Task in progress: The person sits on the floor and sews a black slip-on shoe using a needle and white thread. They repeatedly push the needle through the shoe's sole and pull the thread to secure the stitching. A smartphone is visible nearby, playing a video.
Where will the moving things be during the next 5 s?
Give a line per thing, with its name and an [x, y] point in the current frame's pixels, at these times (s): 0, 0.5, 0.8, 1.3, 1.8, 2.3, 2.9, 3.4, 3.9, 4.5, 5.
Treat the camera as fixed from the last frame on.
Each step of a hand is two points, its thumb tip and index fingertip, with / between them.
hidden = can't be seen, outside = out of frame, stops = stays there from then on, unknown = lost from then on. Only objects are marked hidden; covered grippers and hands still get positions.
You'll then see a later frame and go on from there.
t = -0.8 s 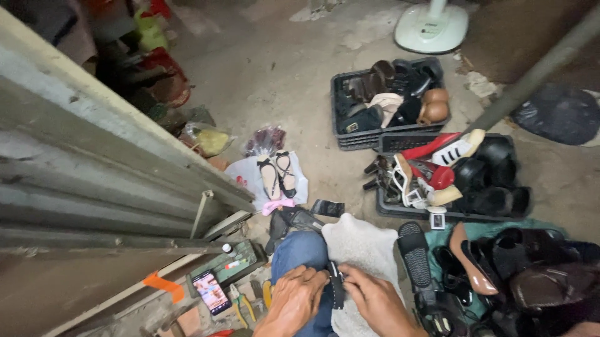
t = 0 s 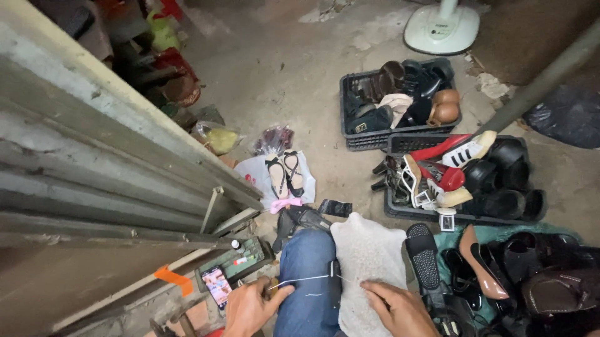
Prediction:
black stitched slip-on shoe: [335, 284] [335, 284] [335, 284] [350, 272] [351, 272] [335, 276] [340, 274] [355, 269] [371, 272] [386, 273] [388, 275]
sewing awl needle: [272, 288] [290, 301] [311, 289] hidden hidden hidden [328, 297] [352, 294] [226, 284] hidden hidden
white thread: [309, 278] [325, 280] [330, 275] [340, 273] [325, 286] [315, 276] [296, 277] [362, 275] [361, 267] [372, 266] [375, 268]
left hand: [291, 289]/[269, 298] [307, 292]/[309, 297] [326, 286]/[320, 260] [340, 277]/[333, 285] [299, 309]/[306, 304] [304, 288]/[303, 266] [333, 287]/[339, 276] [353, 283]/[361, 277] [231, 284]/[231, 279] [216, 288]/[202, 271] [214, 288]/[207, 275]
right hand: [371, 299]/[366, 289] [374, 301]/[362, 302] [339, 306]/[351, 262] [359, 297]/[371, 288] [359, 298]/[373, 287] [377, 277]/[378, 260] [350, 305]/[360, 256] [372, 292]/[390, 305] [401, 285]/[406, 293] [421, 286]/[424, 295] [423, 285]/[426, 294]

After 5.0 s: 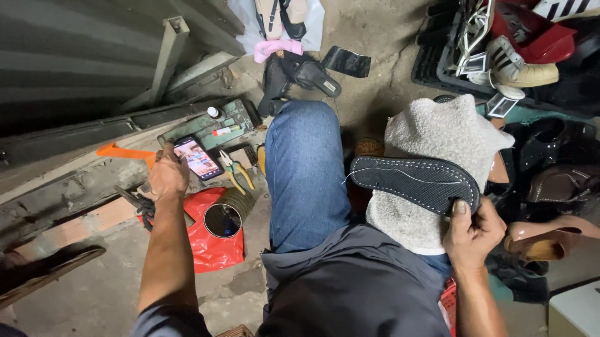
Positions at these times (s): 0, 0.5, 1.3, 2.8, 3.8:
sewing awl needle: hidden hidden [248, 184] [249, 172] [255, 175]
left hand: [184, 160]/[171, 144] [183, 155]/[172, 142] [241, 184]/[244, 181] [259, 184]/[257, 173] [259, 179]/[261, 179]

